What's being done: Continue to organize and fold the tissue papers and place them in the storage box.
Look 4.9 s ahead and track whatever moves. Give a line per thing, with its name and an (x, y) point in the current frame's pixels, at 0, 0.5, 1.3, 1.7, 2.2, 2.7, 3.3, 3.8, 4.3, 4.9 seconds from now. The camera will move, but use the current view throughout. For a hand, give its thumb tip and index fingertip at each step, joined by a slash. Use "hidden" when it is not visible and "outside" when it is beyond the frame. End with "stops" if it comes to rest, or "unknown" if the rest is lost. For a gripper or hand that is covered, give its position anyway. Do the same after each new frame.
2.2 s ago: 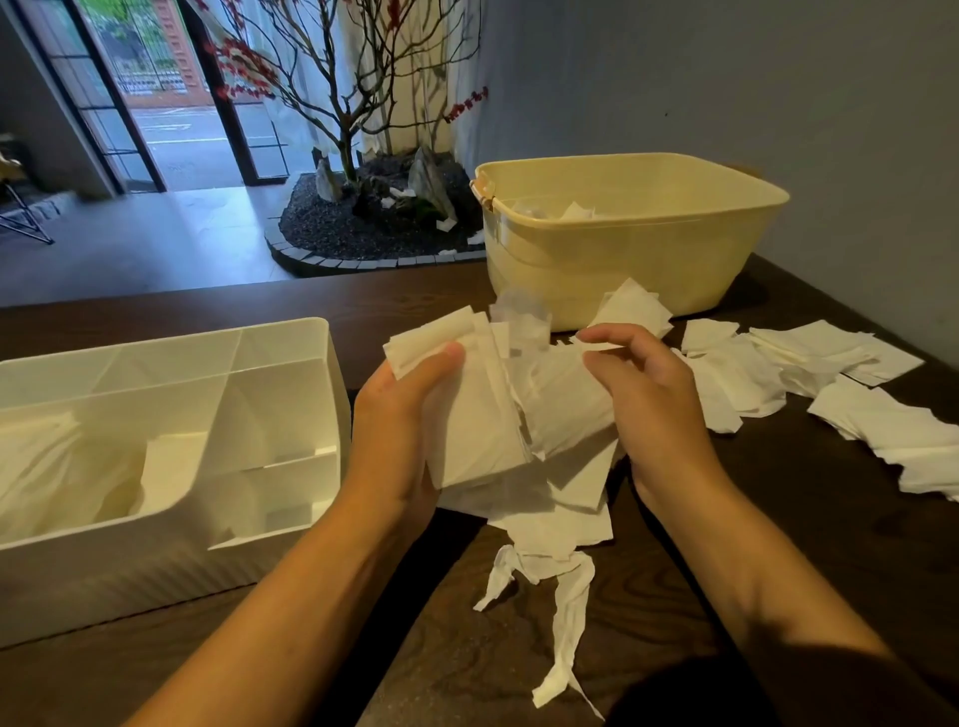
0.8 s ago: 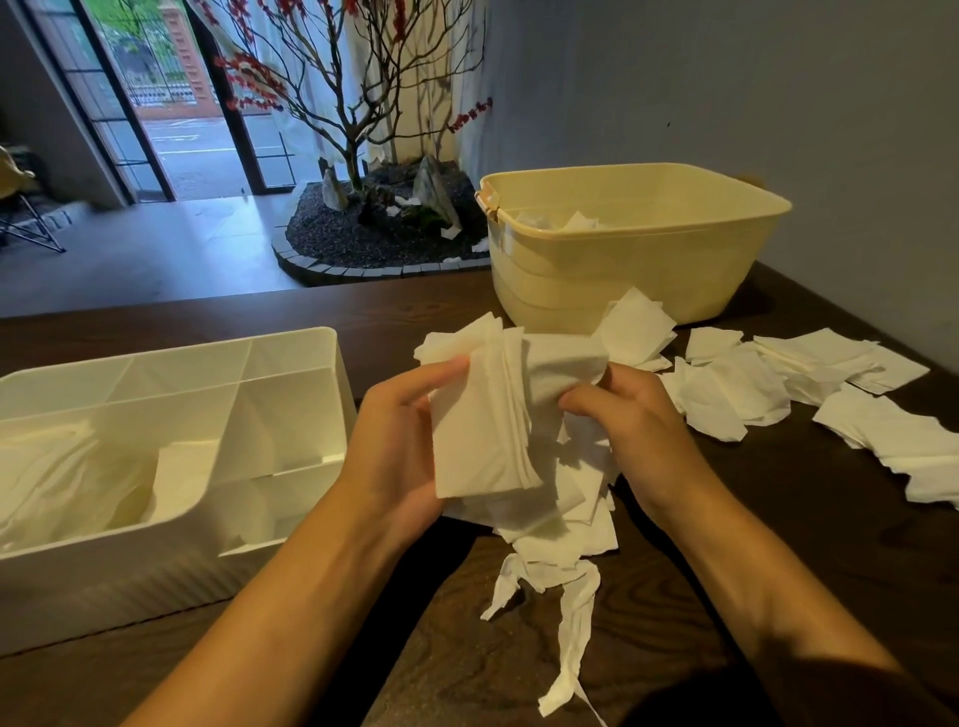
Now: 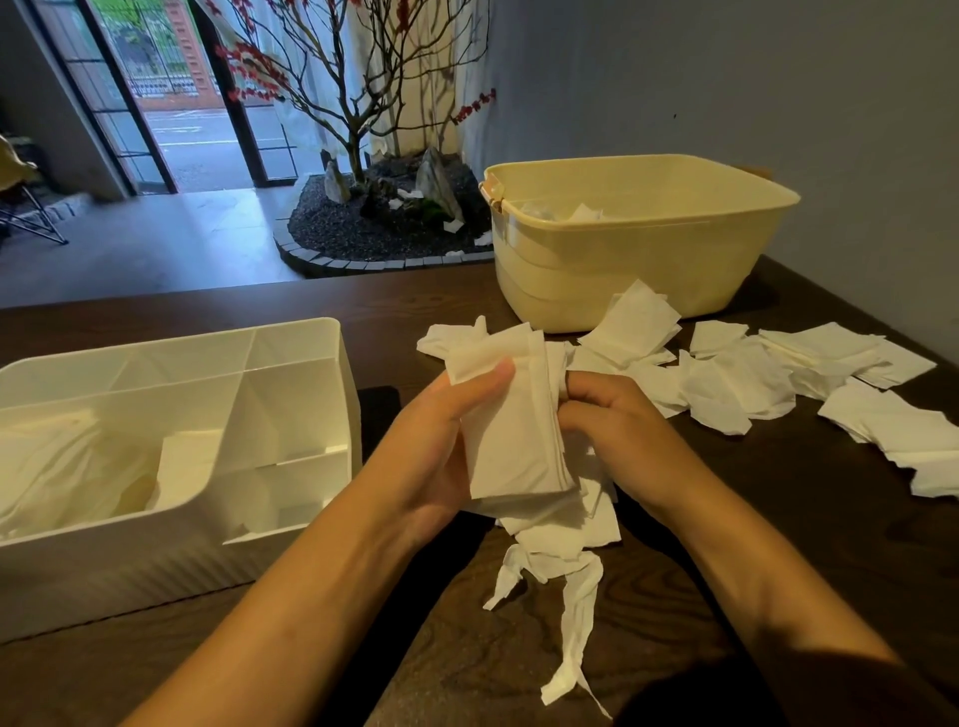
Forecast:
stack of white tissues: (512, 412) (496, 381) (438, 374) (452, 380) (449, 373) (452, 383) (474, 373) (529, 419) (451, 366) (452, 370)
white tissue sheet: hidden (546, 489) (537, 402) (542, 423) (519, 449) (505, 503) (517, 462) (532, 426) hidden hidden
loose bunch of white tissues: (572, 519) (572, 519) (572, 519) (572, 519) (572, 519) (572, 519) (572, 519) (572, 519) (547, 457) (540, 400)
left hand: (517, 368)/(527, 358) (524, 389)/(503, 353) (435, 358)/(440, 354) (448, 361)/(473, 359) (447, 373)/(471, 364) (450, 363)/(468, 355) (474, 362)/(498, 363) (534, 417)/(541, 383) (451, 374)/(468, 349) (452, 377)/(466, 341)
right hand: (535, 409)/(503, 409) (520, 399)/(506, 406) (544, 406)/(535, 343) (553, 385)/(569, 301) (548, 374)/(555, 286) (508, 500)/(520, 450) (545, 386)/(526, 384) (572, 353)/(575, 354) (582, 462)/(529, 400) (550, 409)/(540, 384)

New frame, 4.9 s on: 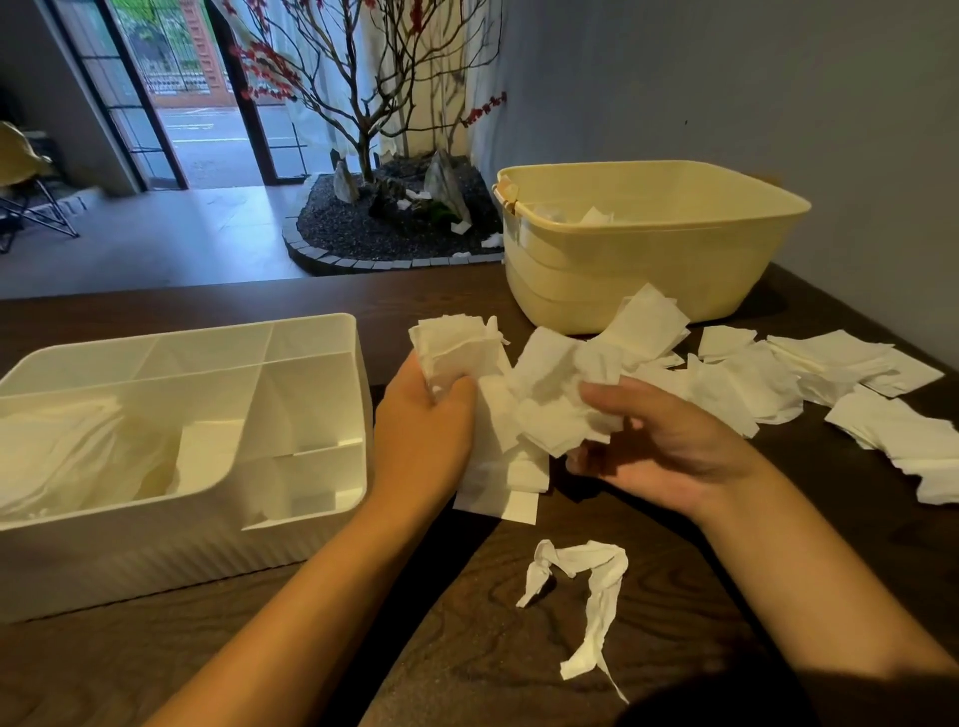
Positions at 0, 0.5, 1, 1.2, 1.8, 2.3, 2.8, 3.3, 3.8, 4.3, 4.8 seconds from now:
stack of white tissues: (465, 367) (472, 375) (483, 376) (478, 355) (471, 342) (469, 362) (500, 347) (491, 353) (505, 376) (508, 396) (522, 390)
loose bunch of white tissues: (562, 393) (580, 387) (571, 403) (579, 394) (582, 397) (591, 392) (589, 448) (567, 443) (576, 447) (540, 409) hidden
left hand: (465, 374)/(479, 339) (469, 364)/(486, 342) (469, 375)/(482, 348) (471, 375)/(477, 368) (463, 357)/(467, 357) (470, 376)/(460, 329) (504, 386)/(531, 352) (516, 381)/(518, 384) (542, 389)/(543, 378) (488, 357)/(486, 377) (519, 374)/(513, 363)
right hand: (563, 407)/(552, 383) (590, 348)/(561, 342) (553, 385)/(541, 381) (565, 390)/(563, 384) (627, 388)/(600, 344) (606, 360)/(604, 339) (568, 396)/(564, 407) (551, 435)/(538, 395) (547, 418)/(529, 407) (584, 335)/(553, 403) (542, 385)/(550, 402)

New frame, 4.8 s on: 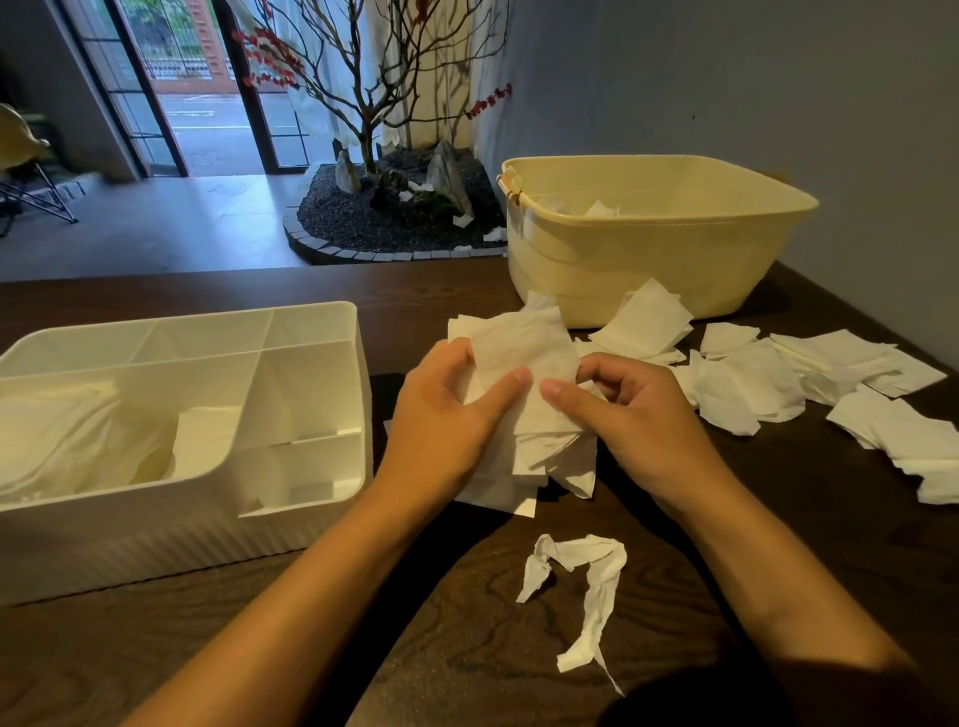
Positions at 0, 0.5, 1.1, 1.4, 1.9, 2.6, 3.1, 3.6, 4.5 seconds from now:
stack of white tissues: (524, 382) (501, 406) (521, 403) (515, 400) (518, 396) (386, 579) (252, 667) (229, 657) (214, 693)
left hand: (522, 366)/(515, 355) (462, 373)/(471, 365) (500, 386)/(475, 333) (488, 369)/(469, 325) (503, 385)/(484, 339) (391, 538)/(418, 464) (274, 621)/(275, 552) (273, 607)/(245, 533) (279, 606)/(269, 578)
right hand: (545, 377)/(552, 395) (571, 368)/(588, 402) (549, 402)/(539, 363) (536, 399)/(529, 380) (520, 401)/(528, 392) (419, 524)/(391, 417) (342, 570)/(351, 541) (336, 568)/(325, 499) (353, 531)/(321, 501)

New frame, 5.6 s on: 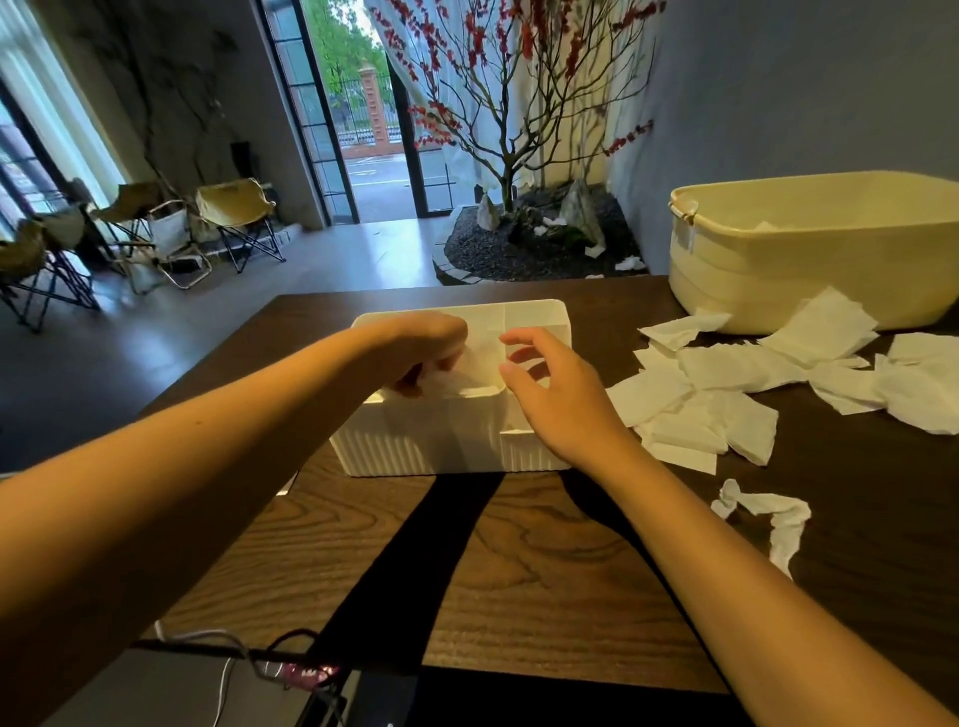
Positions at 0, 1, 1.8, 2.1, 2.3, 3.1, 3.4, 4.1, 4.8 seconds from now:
stack of white tissues: (468, 372) (460, 388) (446, 385) (476, 376) stops
small stack of white tissues: (727, 420) (727, 420) (727, 420) (727, 420) (720, 414) (696, 394) (712, 366) (687, 369) (686, 360)
left hand: (439, 367)/(441, 372) (474, 384)/(473, 368) (479, 374)/(491, 365) (581, 353)/(588, 335) (643, 381)/(654, 361) (674, 413)/(672, 366) (683, 395)/(686, 364) (665, 384)/(663, 353) (641, 356)/(645, 348)
right hand: (505, 358)/(496, 337) (526, 380)/(508, 349) (530, 374)/(511, 348) (612, 350)/(589, 326) (691, 408)/(673, 375) (741, 411)/(714, 374) (720, 388)/(724, 313) (689, 381)/(686, 349) (724, 355)/(709, 379)

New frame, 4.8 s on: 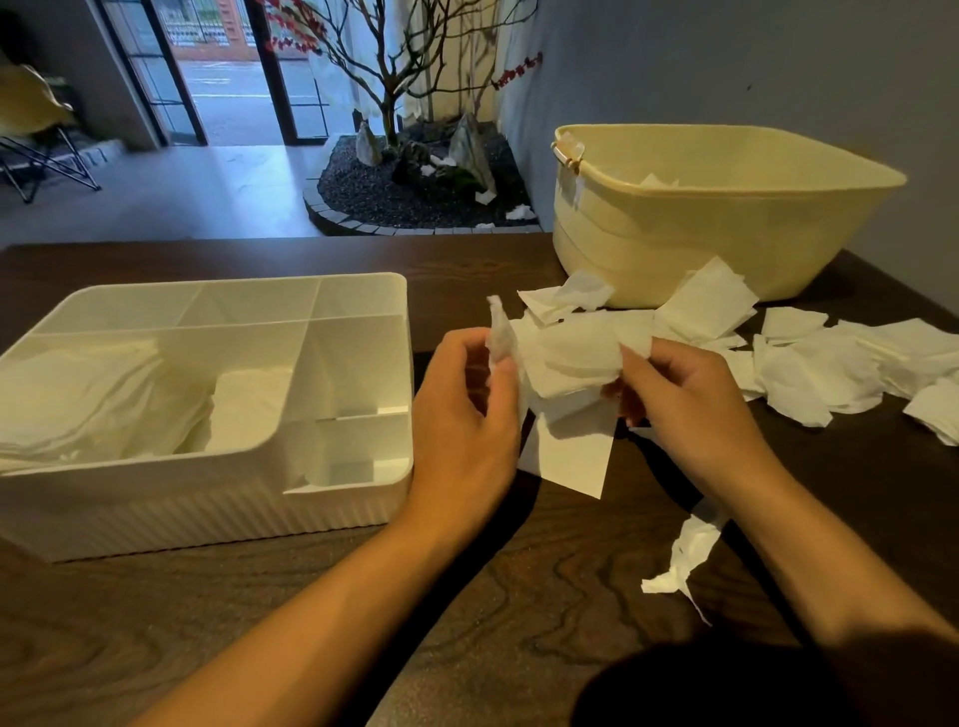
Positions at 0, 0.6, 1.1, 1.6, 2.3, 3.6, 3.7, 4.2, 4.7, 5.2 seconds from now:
small stack of white tissues: (569, 354) (572, 365) (560, 388) (517, 345) (519, 374) (515, 363) (519, 364) (559, 423) (570, 422) (503, 349)
folded white tissue: hidden (581, 475) (581, 475) (581, 466) (563, 440) (573, 435) (582, 424) (576, 449) (571, 425) hidden
left hand: (514, 352)/(519, 341) (507, 349)/(505, 338) (520, 346)/(541, 361) (492, 350)/(513, 336) (503, 359)/(517, 347) (513, 357)/(503, 334) (514, 362)/(504, 335) (538, 376)/(547, 353) (581, 418)/(575, 355) (487, 358)/(502, 319)
right hand: (613, 345)/(596, 377) (622, 332)/(599, 347) (571, 361)/(576, 412) (576, 488)/(549, 429) (587, 410)/(568, 398) (579, 444)/(542, 393) (590, 430)/(553, 394) (581, 448)/(557, 369) (574, 379)/(587, 344) (550, 430)/(541, 383)

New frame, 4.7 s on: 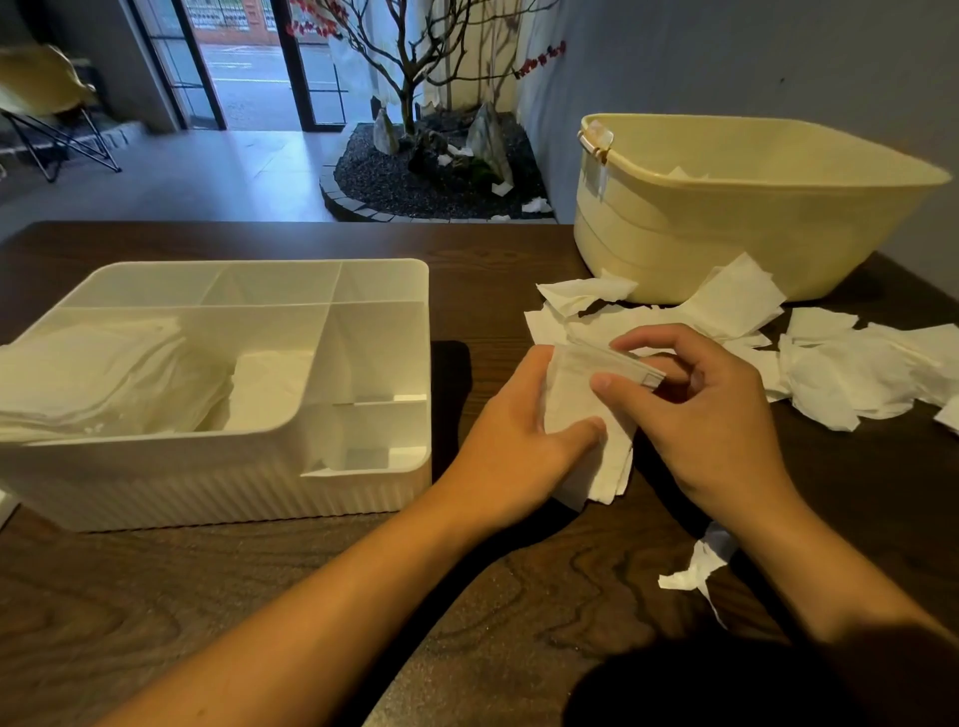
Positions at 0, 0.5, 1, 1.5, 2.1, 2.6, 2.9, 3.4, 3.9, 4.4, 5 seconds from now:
small stack of white tissues: (593, 417) (527, 340) (532, 340) (587, 409) (589, 409) (550, 381) (547, 385) (556, 386) (575, 394) (586, 422) (540, 382)
crumpled white tissue: (695, 385) (695, 385) (695, 385) (678, 394) (665, 400) (637, 384) (611, 390) (607, 378) (604, 399) (595, 418) hidden
left hand: (601, 414)/(597, 349) (507, 349)/(523, 310) (504, 346)/(536, 333) (554, 352)/(584, 350) (577, 390)/(588, 350) (537, 366)/(544, 334) (533, 368)/(540, 337) (542, 364)/(546, 338) (538, 369)/(550, 343) (573, 394)/(577, 362) (517, 364)/(523, 327)
right hand: (596, 373)/(611, 338) (567, 425)/(560, 377) (603, 413)/(568, 388) (599, 373)/(597, 355) (667, 380)/(654, 367) (627, 386)/(615, 343) (624, 371)/(609, 338) (632, 396)/(614, 330) (623, 362)/(612, 366) (603, 381)/(609, 397) (615, 389)/(605, 395)

